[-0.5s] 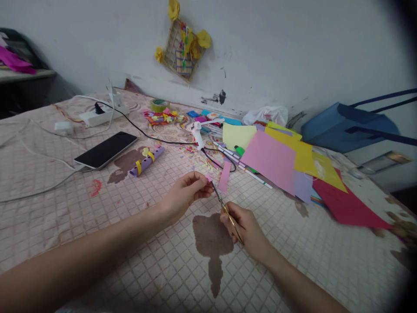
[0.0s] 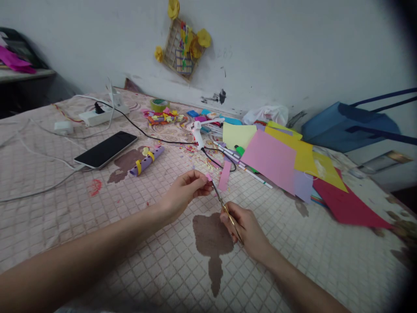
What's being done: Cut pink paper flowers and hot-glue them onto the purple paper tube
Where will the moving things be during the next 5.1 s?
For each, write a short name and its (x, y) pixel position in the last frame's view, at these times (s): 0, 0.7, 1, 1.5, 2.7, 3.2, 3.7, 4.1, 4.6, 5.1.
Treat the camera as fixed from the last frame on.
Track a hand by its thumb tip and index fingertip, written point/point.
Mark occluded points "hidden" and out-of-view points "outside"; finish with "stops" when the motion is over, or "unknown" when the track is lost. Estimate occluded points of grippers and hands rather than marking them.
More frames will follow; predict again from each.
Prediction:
gold-handled scissors: (225, 207) (225, 207) (226, 208) (226, 207) (226, 207) (226, 207) (226, 207) (230, 200) (239, 191) (237, 192)
small pink paper flower: (209, 178) (208, 179) (210, 182) (209, 180) (209, 180) (211, 181) (211, 181) (213, 192) (222, 207) (222, 208)
left hand: (209, 179)/(207, 182) (209, 178)/(206, 182) (210, 181)/(207, 184) (209, 180)/(206, 183) (210, 179)/(207, 183) (212, 183)/(208, 187) (212, 183)/(208, 186) (215, 187)/(210, 191) (225, 209)/(219, 214) (224, 209)/(217, 214)
right hand: (219, 213)/(227, 225) (219, 213)/(228, 225) (219, 214)/(228, 225) (221, 212)/(228, 225) (220, 214)/(229, 225) (221, 213)/(229, 225) (221, 213)/(229, 225) (228, 203)/(230, 216) (225, 206)/(229, 204) (226, 207)/(228, 206)

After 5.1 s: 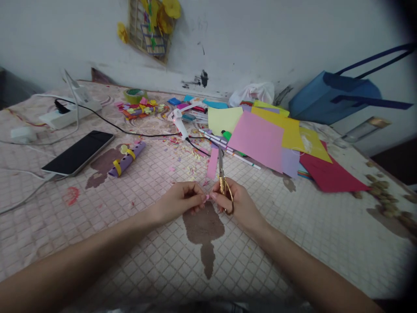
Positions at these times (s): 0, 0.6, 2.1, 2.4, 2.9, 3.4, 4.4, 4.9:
gold-handled scissors: (222, 180) (216, 192) (219, 196) (219, 197) (219, 197) (220, 197) (223, 186) (221, 186)
small pink paper flower: (208, 197) (197, 181) (196, 177) (195, 176) (196, 177) (196, 178) (208, 204) (205, 196)
left hand: (210, 198)/(204, 204) (197, 177)/(195, 182) (198, 177)/(193, 181) (198, 177)/(193, 181) (198, 179)/(195, 182) (198, 179)/(194, 182) (212, 205)/(207, 207) (207, 195)/(203, 198)
right hand: (212, 196)/(215, 194) (213, 198)/(217, 210) (213, 205)/(225, 212) (212, 205)/(226, 212) (212, 205)/(226, 212) (214, 206)/(227, 214) (211, 203)/(215, 199) (213, 195)/(218, 201)

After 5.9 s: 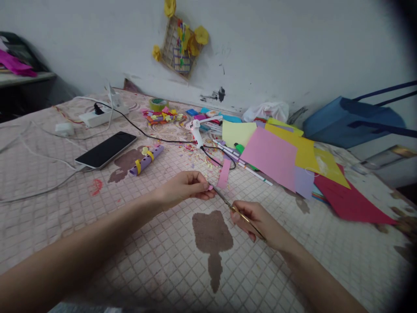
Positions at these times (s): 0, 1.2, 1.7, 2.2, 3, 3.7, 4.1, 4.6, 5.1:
gold-handled scissors: (233, 208) (239, 193) (238, 191) (236, 193) (234, 195) (234, 192) (235, 193) (227, 204) (228, 205)
small pink paper flower: (210, 187) (214, 194) (220, 207) (221, 210) (219, 211) (219, 205) (220, 205) (212, 182) (211, 180)
left hand: (213, 187)/(207, 189) (215, 193)/(211, 197) (221, 202)/(217, 211) (223, 213)/(218, 215) (223, 212)/(220, 210) (222, 204)/(217, 203) (222, 207)/(215, 209) (213, 183)/(209, 186) (211, 182)/(208, 185)
right hand: (229, 214)/(239, 225) (228, 204)/(235, 208) (225, 207)/(229, 204) (223, 209)/(227, 205) (221, 209)/(225, 206) (221, 209)/(224, 204) (221, 206)/(225, 204) (226, 211)/(224, 220) (227, 211)/(226, 223)

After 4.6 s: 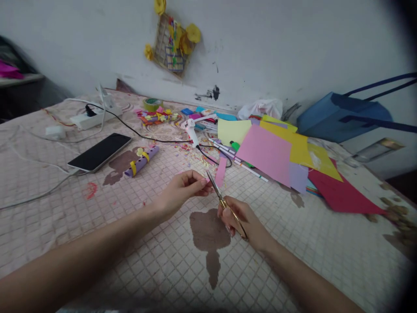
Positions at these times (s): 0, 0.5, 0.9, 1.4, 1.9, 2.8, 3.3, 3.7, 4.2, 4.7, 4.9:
gold-handled scissors: (223, 202) (223, 203) (225, 202) (225, 203) (225, 197) (235, 187) (235, 188) (237, 187) (246, 186) stops
small pink paper flower: (208, 181) (206, 179) (207, 180) (207, 180) (209, 185) (218, 199) (218, 201) (214, 195) (213, 197) (211, 192) (212, 192)
left hand: (208, 182)/(205, 185) (207, 181)/(204, 184) (208, 181)/(204, 184) (207, 181)/(204, 185) (209, 183)/(205, 186) (218, 199)/(215, 202) (219, 203)/(215, 206) (215, 197)/(211, 200) (213, 198)/(211, 201) (213, 196)/(210, 194) (214, 196)/(210, 194)
right hand: (222, 209)/(220, 218) (223, 209)/(223, 220) (224, 211)/(226, 221) (222, 210)/(228, 220) (223, 203)/(223, 213) (223, 197)/(225, 199) (220, 200)/(225, 198) (232, 195)/(238, 199) (226, 197)/(220, 193) (215, 194)/(216, 199) (214, 196)/(215, 202)

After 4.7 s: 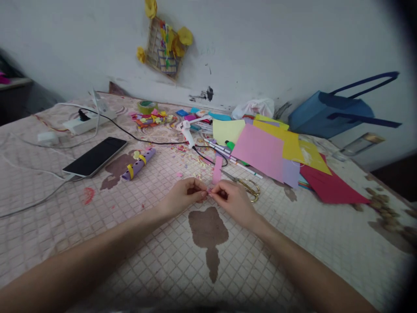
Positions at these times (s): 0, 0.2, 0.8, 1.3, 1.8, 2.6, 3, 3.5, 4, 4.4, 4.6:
small pink paper flower: (208, 191) (209, 191) (209, 195) (210, 195) (203, 204) (204, 204) (204, 204) (204, 204) (205, 203) (209, 188) (203, 183)
small pink paper flower: (180, 175) (180, 175) (180, 175) hidden hidden (201, 185) (208, 194) (208, 193) (202, 191) (202, 186) (200, 183)
left hand: (210, 194)/(207, 193) (211, 195)/(207, 194) (209, 197)/(208, 193) (196, 177)/(193, 174) (179, 175)/(180, 172) (202, 186)/(199, 188) (209, 194)/(205, 196) (210, 192)/(207, 196) (204, 191)/(200, 192) (203, 186)/(198, 189) (205, 183)/(200, 188)
right hand: (212, 193)/(213, 198) (211, 195)/(212, 200) (211, 193)/(213, 201) (210, 197)/(214, 201) (206, 204)/(207, 204) (210, 195)/(209, 196) (207, 198)/(210, 195) (208, 195)/(212, 198) (208, 203)/(209, 201) (209, 189)/(212, 192) (204, 183)/(207, 186)

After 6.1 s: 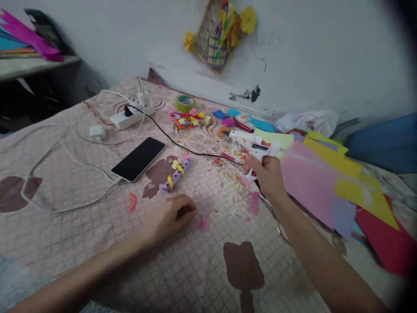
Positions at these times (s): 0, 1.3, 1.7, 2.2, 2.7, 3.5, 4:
small pink paper flower: (204, 219) hidden (199, 207) (197, 201) (189, 191) (183, 196) (184, 197)
white hot glue gun: (253, 144) (251, 176) (249, 177) (243, 181) (239, 184) (230, 187) (228, 187)
left hand: (192, 212)/(194, 214) (207, 223)/(205, 229) (200, 204)/(198, 201) (194, 198)/(196, 201) (181, 191)/(185, 191) (177, 196)/(182, 197) (176, 197)/(183, 198)
right hand: (247, 157)/(247, 171) (244, 189)/(246, 200) (242, 190)/(246, 200) (237, 197)/(232, 196) (237, 200)/(228, 198) (230, 202)/(236, 217) (228, 203)/(236, 220)

